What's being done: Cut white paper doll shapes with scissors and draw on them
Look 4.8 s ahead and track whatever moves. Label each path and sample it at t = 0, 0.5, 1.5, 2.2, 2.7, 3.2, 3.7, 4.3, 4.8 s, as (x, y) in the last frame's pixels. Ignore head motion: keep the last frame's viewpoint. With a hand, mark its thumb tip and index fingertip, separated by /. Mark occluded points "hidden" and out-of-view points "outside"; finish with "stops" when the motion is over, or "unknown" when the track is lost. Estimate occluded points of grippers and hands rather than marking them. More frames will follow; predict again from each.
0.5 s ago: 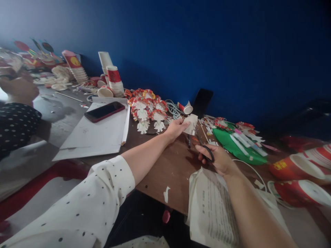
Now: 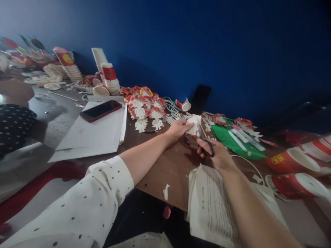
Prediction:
right hand: (197, 139)/(197, 146) (197, 139)/(200, 148) (198, 142)/(202, 152) (199, 142)/(202, 151) (198, 144)/(203, 153) (198, 142)/(201, 150) (198, 141)/(202, 150) stops

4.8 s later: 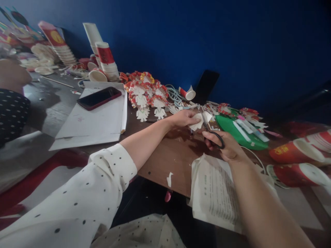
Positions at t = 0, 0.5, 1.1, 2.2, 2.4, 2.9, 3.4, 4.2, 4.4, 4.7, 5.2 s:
black-handled scissors: (209, 130) (209, 131) (225, 124) (219, 125) (220, 126) (224, 125) (227, 126) (227, 128) (215, 129) (206, 130) (207, 128)
white paper piece: (200, 121) (199, 121) (202, 118) (208, 124) (208, 125) (208, 120) (206, 123) (210, 118) (200, 105) (200, 102) (205, 106)
left hand: (201, 120)/(198, 124) (201, 121)/(195, 125) (202, 120)/(199, 121) (202, 128)/(199, 131) (204, 128)/(201, 131) (205, 120)/(201, 125) (206, 123)/(202, 124) (202, 120)/(202, 121) (197, 113)/(195, 113) (196, 111)/(196, 110) (201, 113)/(199, 114)
right hand: (203, 132)/(207, 142) (202, 134)/(207, 142) (212, 125)/(215, 119) (210, 127)/(214, 120) (211, 127)/(216, 120) (213, 127)/(218, 122) (216, 124)/(220, 118) (216, 124)/(218, 120) (209, 124)/(207, 126) (199, 131)/(195, 129) (201, 130)/(195, 127)

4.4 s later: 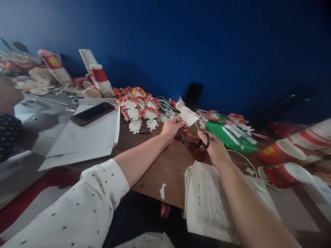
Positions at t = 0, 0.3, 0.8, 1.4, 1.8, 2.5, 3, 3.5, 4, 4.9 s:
black-handled scissors: (203, 136) (194, 138) stops
white paper piece: (188, 114) (187, 112) (192, 115) (194, 117) stops
left hand: (185, 122)/(184, 122) (184, 120)/(184, 120) (189, 122)/(187, 123) stops
right hand: (197, 132)/(196, 134) (188, 139)/(185, 137) (189, 138)/(185, 135) (188, 138)/(186, 138) (191, 138)/(187, 139) (189, 138)/(186, 138) (188, 137)/(186, 140) (189, 138)/(188, 142) (188, 137)/(186, 139) (188, 137)/(189, 143)

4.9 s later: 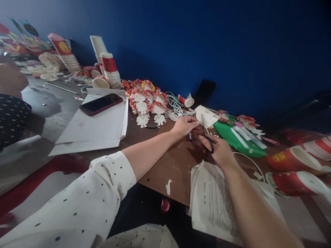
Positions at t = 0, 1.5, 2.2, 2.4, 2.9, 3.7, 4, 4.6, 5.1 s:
right hand: (199, 135)/(197, 142) (198, 136)/(200, 145) (198, 135)/(201, 146) (198, 136)/(201, 147) (198, 137)/(200, 145) (198, 136)/(199, 145) (198, 137)/(202, 147) stops

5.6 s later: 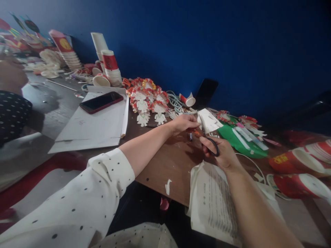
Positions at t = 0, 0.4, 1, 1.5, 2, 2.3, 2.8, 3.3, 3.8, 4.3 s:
white paper piece: (209, 121) (209, 121) (209, 121) (209, 121) (210, 123) (210, 122) (210, 122) (210, 122) (206, 116) (204, 113)
left hand: (201, 124)/(196, 126) (201, 124)/(196, 126) (202, 124)/(196, 126) (201, 123)/(197, 125) (201, 125)/(196, 126) (203, 125)/(197, 127) (203, 124)/(197, 126) (204, 124)/(198, 126) (201, 119)/(195, 120) (202, 117)/(196, 120)
right hand: (200, 138)/(204, 149) (200, 139)/(204, 149) (200, 138)/(203, 148) (200, 138)/(202, 147) (200, 138)/(203, 149) (200, 138)/(205, 149) (200, 137)/(205, 148) (199, 138)/(201, 146) (199, 137)/(197, 145) (203, 136)/(196, 139)

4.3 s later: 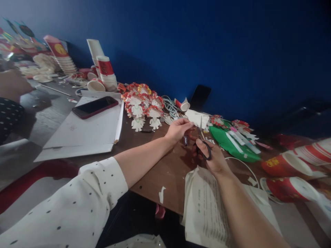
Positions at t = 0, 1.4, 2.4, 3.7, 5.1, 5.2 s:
left hand: (196, 122)/(190, 125) (199, 126)/(194, 129) (199, 125)/(195, 129) (198, 126)/(192, 131) stops

